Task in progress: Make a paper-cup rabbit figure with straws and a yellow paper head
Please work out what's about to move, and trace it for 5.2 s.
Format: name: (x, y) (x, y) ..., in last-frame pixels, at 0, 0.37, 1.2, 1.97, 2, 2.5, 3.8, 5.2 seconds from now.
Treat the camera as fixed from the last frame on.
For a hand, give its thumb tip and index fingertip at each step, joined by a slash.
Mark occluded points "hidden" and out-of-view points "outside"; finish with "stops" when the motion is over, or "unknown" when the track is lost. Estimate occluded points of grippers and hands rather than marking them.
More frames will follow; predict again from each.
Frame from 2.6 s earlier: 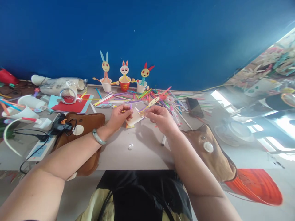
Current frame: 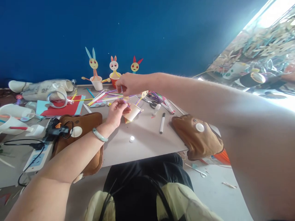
white paper-cup rabbit with yellow head and red ears: (134, 112) (130, 110) (131, 112) (132, 111) (132, 111) (133, 111) (133, 112) (139, 107)
left hand: (130, 103)/(125, 103) (123, 100)/(121, 102) (124, 101)/(122, 101) (125, 104)/(124, 102) (125, 104)/(123, 102) (126, 101)/(124, 102) (127, 98)/(126, 104) (127, 97)/(127, 100)
right hand: (124, 98)/(120, 95) (124, 94)/(121, 91) (123, 94)/(117, 92) (121, 96)/(114, 93) (121, 96)/(114, 93) (122, 97)/(112, 95) (136, 101)/(134, 99) (136, 110)/(134, 103)

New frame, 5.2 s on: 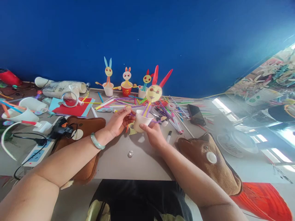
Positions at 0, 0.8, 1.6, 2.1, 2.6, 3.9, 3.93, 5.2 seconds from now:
white paper-cup rabbit with yellow head and red ears: (143, 121) (143, 121) (143, 121) (142, 120) (140, 110) (141, 114) (141, 114) (141, 121)
left hand: (132, 109)/(132, 112) (133, 111)/(134, 110) (132, 108)/(132, 112) (132, 107)/(133, 112) (134, 115)/(134, 113) (139, 134)/(144, 129) (139, 134)/(144, 129) (143, 130)/(145, 129)
right hand: (140, 124)/(139, 116) (140, 124)/(139, 118) (139, 125)/(140, 114) (138, 126)/(138, 115) (136, 129)/(138, 128) (143, 133)/(143, 131) (143, 132)/(143, 131) (145, 129)/(145, 130)

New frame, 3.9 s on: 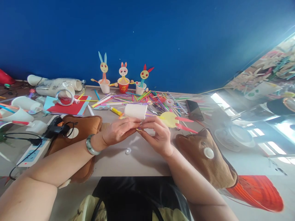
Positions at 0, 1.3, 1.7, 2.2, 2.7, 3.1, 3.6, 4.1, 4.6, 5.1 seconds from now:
white paper-cup rabbit with yellow head and red ears: (137, 111) (138, 118) (140, 123) (135, 123) (139, 127) (139, 129) (140, 132) (140, 133) (140, 132) (141, 124)
small yellow paper circle: hidden hidden hidden (132, 112) (136, 119) (140, 124) hidden hidden hidden (137, 124)
left hand: (136, 131)/(141, 126) (139, 127)/(141, 126) (140, 124)/(139, 123) (136, 113)/(134, 116) (140, 124)/(139, 123) (142, 125)/(140, 126) (141, 126)/(140, 127) (141, 125)/(140, 128) (140, 124)/(140, 124) (141, 125)/(138, 121)
right hand: (139, 130)/(139, 128) (141, 126)/(141, 127) (139, 126)/(141, 119) (137, 130)/(137, 124) (143, 123)/(142, 124) (143, 123)/(143, 125) (140, 124)/(142, 124) (140, 123)/(141, 125) (140, 123)/(142, 125) (142, 129)/(137, 128)

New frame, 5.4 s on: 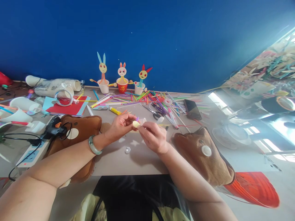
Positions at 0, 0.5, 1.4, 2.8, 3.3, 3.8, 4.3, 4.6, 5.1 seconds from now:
white paper-cup rabbit with yellow head and red ears: (141, 123) (139, 125) (135, 121) (135, 114) stops
small yellow paper circle: (136, 124) (136, 126) (136, 129) (138, 135) (136, 141) stops
white glue stick: (160, 120) (160, 120) (160, 120) (160, 120) (159, 121) (153, 135) (151, 136) stops
left hand: (140, 124)/(137, 120) (140, 124)/(138, 121) (132, 114)/(132, 111) (137, 131)/(135, 133) (134, 137)/(134, 139) (132, 136)/(132, 139) (142, 134)/(140, 133) (144, 135)/(141, 135) (143, 135)/(140, 136)
right hand: (141, 128)/(137, 127) (141, 125)/(138, 123) (141, 135)/(133, 136) (150, 139)/(156, 133) (156, 124)/(160, 125) (150, 136)/(152, 134) (150, 135)/(152, 135) (150, 136)/(151, 136) (149, 137)/(151, 138)

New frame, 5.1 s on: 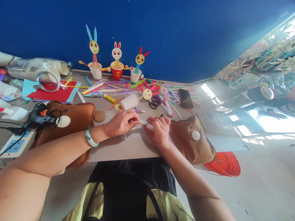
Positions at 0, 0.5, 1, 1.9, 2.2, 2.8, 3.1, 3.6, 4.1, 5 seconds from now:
white glue stick: (146, 124) (146, 124) (147, 124) (146, 126) (148, 125) (151, 124) (152, 124) (147, 127) (144, 122) (137, 124)
left hand: (140, 121)/(137, 122) (138, 118)/(135, 120) (139, 120)/(138, 120) (137, 118)/(135, 120) (136, 115)/(136, 117) (132, 107)/(128, 109) (127, 98)/(124, 107) (128, 120)/(127, 120) unknown
right hand: (145, 124)/(147, 125) (146, 124)/(147, 124) (146, 123)/(148, 124) (146, 125)/(147, 125) (146, 125)/(148, 125) (148, 123)/(151, 123) (148, 123)/(150, 122) (143, 127)/(144, 125) (140, 125)/(140, 123) (134, 126)/(135, 124)

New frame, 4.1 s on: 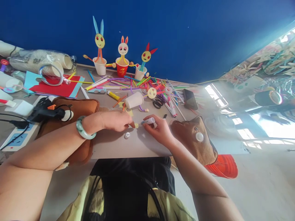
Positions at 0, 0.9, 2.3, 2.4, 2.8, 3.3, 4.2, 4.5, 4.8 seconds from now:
white glue stick: (148, 122) (141, 123) (143, 125) (144, 124) (143, 123) (147, 123) (144, 125) (149, 127) (146, 128)
right hand: (145, 124)/(144, 122) (138, 124)/(139, 123) (140, 127)/(141, 126) (142, 124)/(142, 124) (138, 125)/(139, 123) (143, 124)/(143, 124) (142, 128)/(142, 126) (145, 128)/(146, 127) (142, 129)/(143, 128)

